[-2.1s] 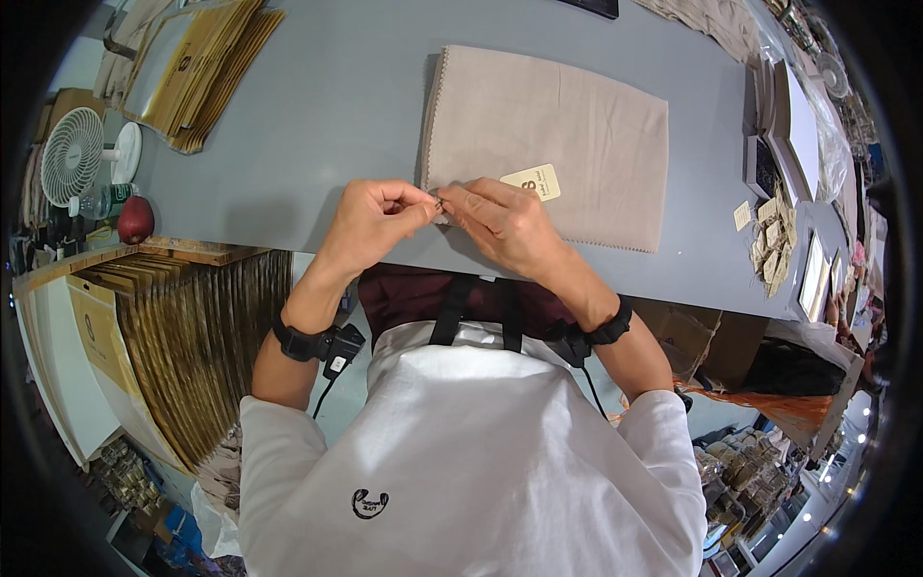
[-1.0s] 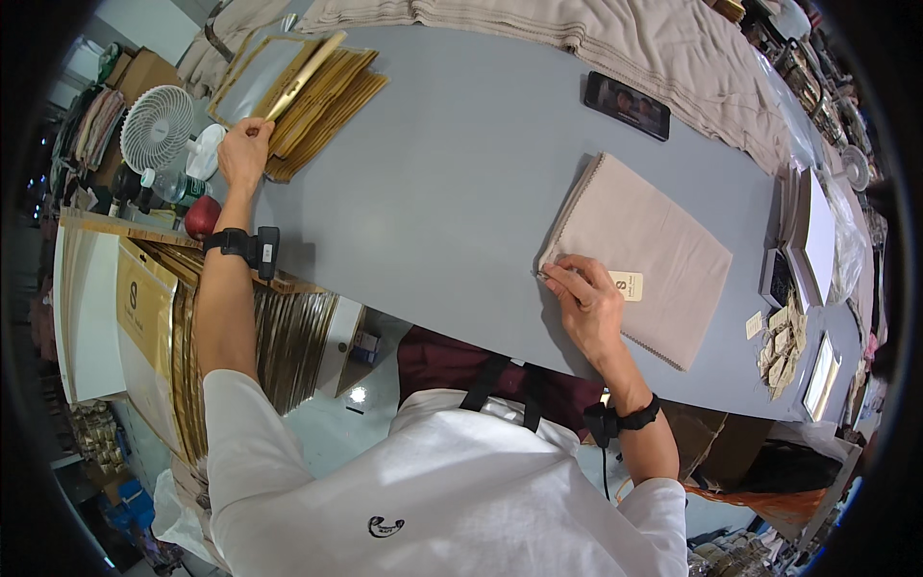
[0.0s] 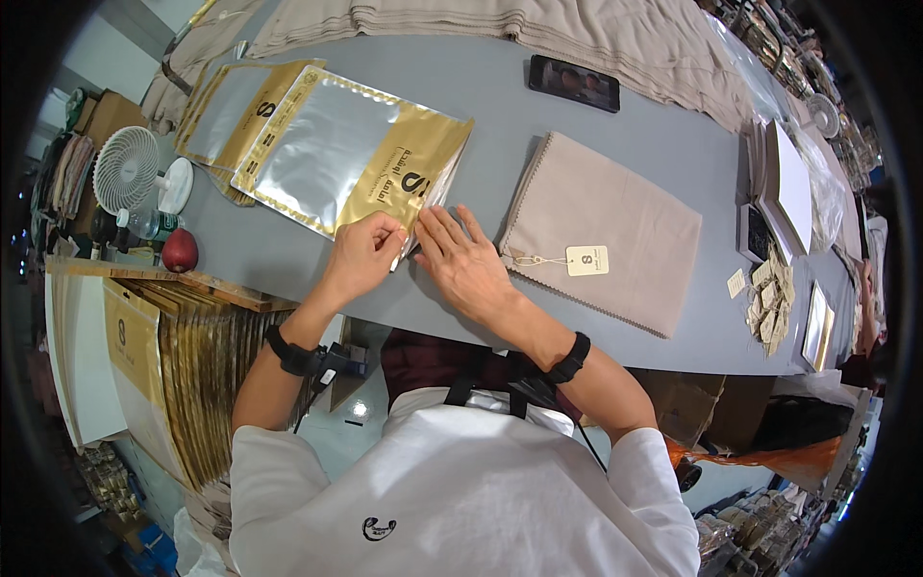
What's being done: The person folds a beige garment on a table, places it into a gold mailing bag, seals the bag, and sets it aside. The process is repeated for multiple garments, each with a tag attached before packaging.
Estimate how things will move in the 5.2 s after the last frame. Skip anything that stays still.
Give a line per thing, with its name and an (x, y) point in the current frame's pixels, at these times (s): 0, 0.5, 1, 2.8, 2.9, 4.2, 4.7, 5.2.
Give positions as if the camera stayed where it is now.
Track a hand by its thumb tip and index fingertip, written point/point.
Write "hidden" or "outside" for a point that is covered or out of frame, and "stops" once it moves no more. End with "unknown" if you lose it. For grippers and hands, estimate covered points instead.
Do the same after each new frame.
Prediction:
folded beige scarf with tag: (603, 231) (603, 231) (560, 260) (541, 311) (542, 311) (531, 290) (511, 290) (508, 256)
gold bag with clear window: (350, 156) (391, 143) (425, 141) (471, 166) (478, 167) (446, 169) (440, 144) (438, 110)
left hand: (404, 235)/(397, 235) (409, 238)/(423, 212) (460, 217)/(450, 212) (485, 251)/(483, 228) (464, 262)/(459, 241) (442, 253)/(430, 209) (467, 311)/(463, 290) (460, 261)/(452, 241)
right hand: (420, 259)/(424, 225) (554, 163)/(566, 129) (499, 212)/(506, 190) (451, 261)/(451, 236) (456, 257)/(456, 231) (549, 353)/(541, 313) (546, 345)/(526, 327) (549, 312)/(528, 288)

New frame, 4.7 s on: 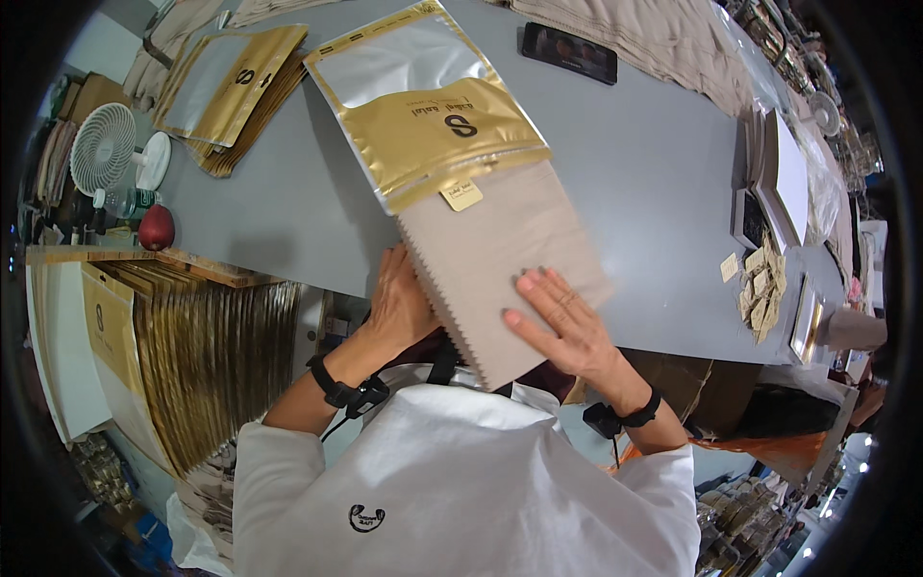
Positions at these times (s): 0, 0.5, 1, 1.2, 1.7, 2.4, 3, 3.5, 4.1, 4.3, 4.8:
folded beige scarf with tag: (498, 263) (497, 226) (488, 185) (481, 165) (429, 114) (446, 139) (553, 212) (504, 240) hidden hidden hidden
gold bag with clear window: (425, 108) (425, 73) (425, 52) (424, 50) (430, 122) (453, 158) (452, 86) (434, 141) (434, 156) stops
left hand: (451, 284)/(447, 262) (445, 232)/(436, 211) (449, 191)/(434, 181) (452, 166)/(449, 157) (466, 253)/(460, 229) (468, 275)/(464, 249) (462, 222)/(487, 195) (462, 221)/(476, 200) (481, 250)/(494, 227) (487, 252)/(500, 230) (491, 256)/(497, 232)
right hand: (534, 321)/(514, 302) (538, 286)/(516, 261) (534, 250)/(495, 213) (534, 233)/(492, 195) (471, 204)/(455, 176) (483, 253)/(468, 229) (535, 218)/(513, 214) (467, 233)/(471, 216) (438, 202)/(438, 172) (435, 190)/(435, 159) (443, 207)/(442, 170)

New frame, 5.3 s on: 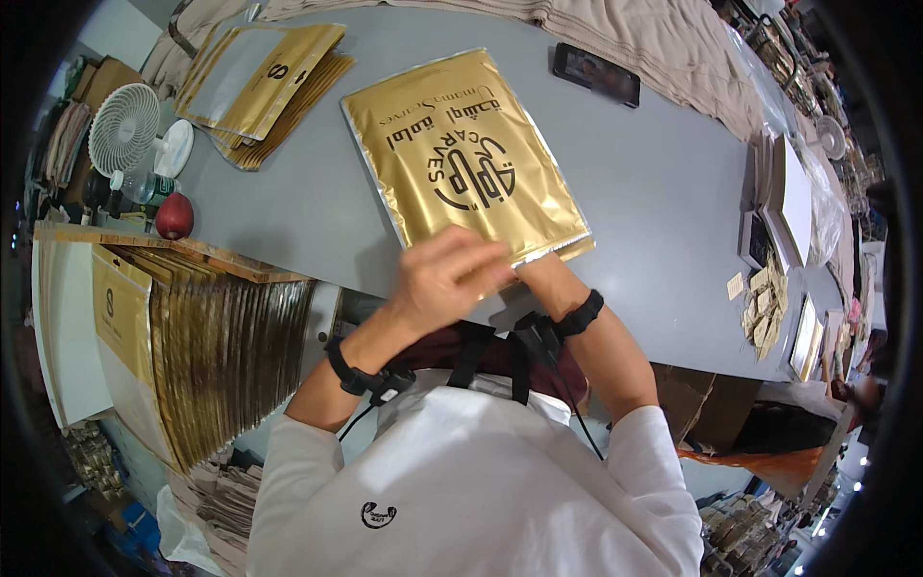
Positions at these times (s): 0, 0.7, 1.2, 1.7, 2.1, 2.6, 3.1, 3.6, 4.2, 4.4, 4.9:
folded beige scarf with tag: hidden hidden hidden hidden hidden hidden hidden (482, 241) (407, 256) (216, 271) (123, 401)
gold bag with clear window: (461, 162) (464, 179) (465, 179) (466, 175) (457, 197) (453, 215) (472, 209) (489, 252) (421, 273) (241, 267) (121, 362)
left hand: (496, 260)/(497, 238) (432, 209)/(422, 164) (448, 230)/(454, 187) (436, 243)/(452, 206) (467, 351)/(466, 345) (404, 297)/(407, 293) (447, 330)/(458, 341) (384, 300)/(416, 320) (406, 313)/(411, 317) (271, 324)/(288, 319) (129, 365)/(141, 348)
right hand: (460, 219)/(461, 180) (483, 262)/(479, 220) (457, 250)/(451, 214) (573, 238)/(588, 239) (502, 310)/(507, 336) (477, 339)/(492, 366) (568, 244)/(570, 229) (492, 265)/(486, 218) (520, 237)/(511, 209) (547, 249)/(535, 231) (536, 271)/(524, 262)

